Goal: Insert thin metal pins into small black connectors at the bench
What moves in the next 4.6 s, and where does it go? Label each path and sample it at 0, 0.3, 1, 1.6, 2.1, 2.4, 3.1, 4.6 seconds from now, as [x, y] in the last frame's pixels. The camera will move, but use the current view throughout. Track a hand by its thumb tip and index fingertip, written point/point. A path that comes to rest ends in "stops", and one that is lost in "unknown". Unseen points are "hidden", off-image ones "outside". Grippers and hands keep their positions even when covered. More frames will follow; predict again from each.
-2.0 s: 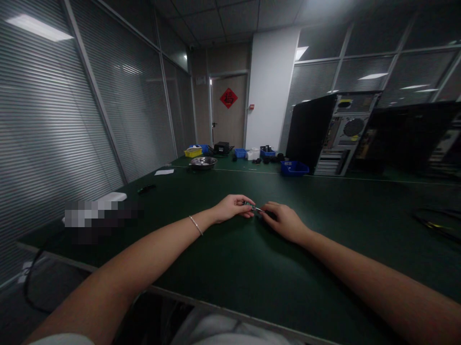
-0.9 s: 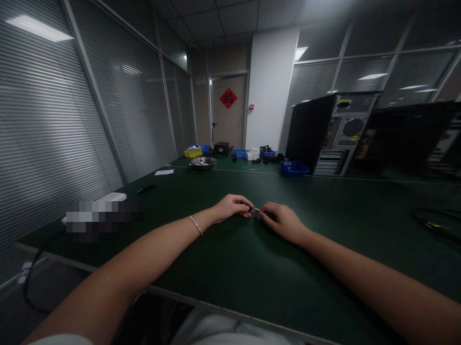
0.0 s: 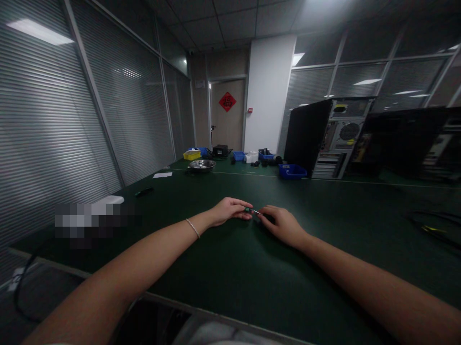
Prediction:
thin metal pin tool with black grip: [260, 214] [260, 214] [260, 215] [266, 213] [266, 213] [265, 213] [275, 202] [267, 209]
right hand: [261, 218]/[258, 219] [261, 217]/[259, 219] [261, 216]/[259, 220] [266, 217]/[262, 219] [268, 215]/[263, 218] [268, 216]/[262, 217] [277, 204]/[269, 204] [268, 211]/[269, 220]

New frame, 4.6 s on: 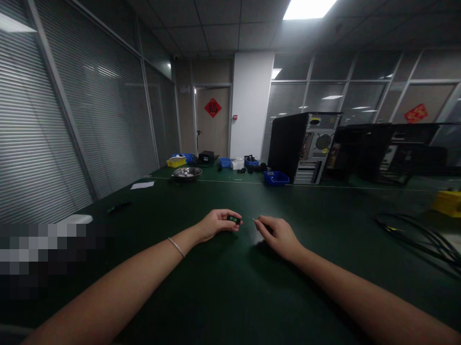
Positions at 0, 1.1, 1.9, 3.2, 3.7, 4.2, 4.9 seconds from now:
thin metal pin tool with black grip: [257, 221] [247, 221] [248, 220] [248, 226] stops
right hand: [258, 224]/[260, 233] [249, 224]/[250, 230] [248, 223]/[250, 229] [249, 230]/[248, 234] stops

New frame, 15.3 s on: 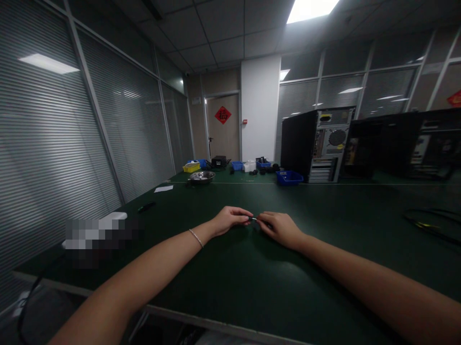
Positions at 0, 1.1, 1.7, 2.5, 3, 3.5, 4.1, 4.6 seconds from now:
thin metal pin tool with black grip: [259, 220] [259, 219] [259, 218] [261, 231] [261, 229] [261, 229] [262, 222] [262, 224]
left hand: [250, 220]/[253, 216] [248, 215]/[251, 212] [252, 223]/[254, 227] [246, 213]/[249, 211] [243, 210]/[249, 211] [243, 210]/[250, 212] [249, 212]/[258, 213] [253, 217]/[260, 214]
right hand: [260, 224]/[256, 225] [260, 222]/[257, 224] [261, 221]/[257, 223] [266, 240]/[253, 237] [268, 237]/[255, 235] [262, 242]/[256, 234] [258, 229]/[257, 221] [257, 227]/[255, 219]

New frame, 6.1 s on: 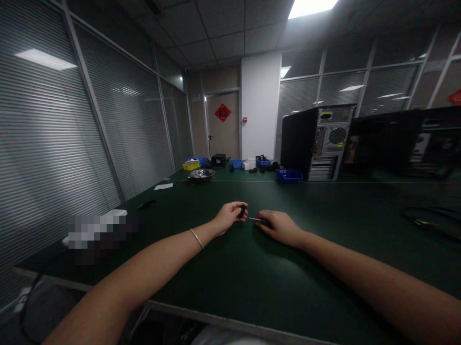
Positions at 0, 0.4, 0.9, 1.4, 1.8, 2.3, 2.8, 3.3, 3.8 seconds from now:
left hand: [244, 209]/[249, 206] [247, 210]/[251, 208] [247, 213]/[252, 208] stops

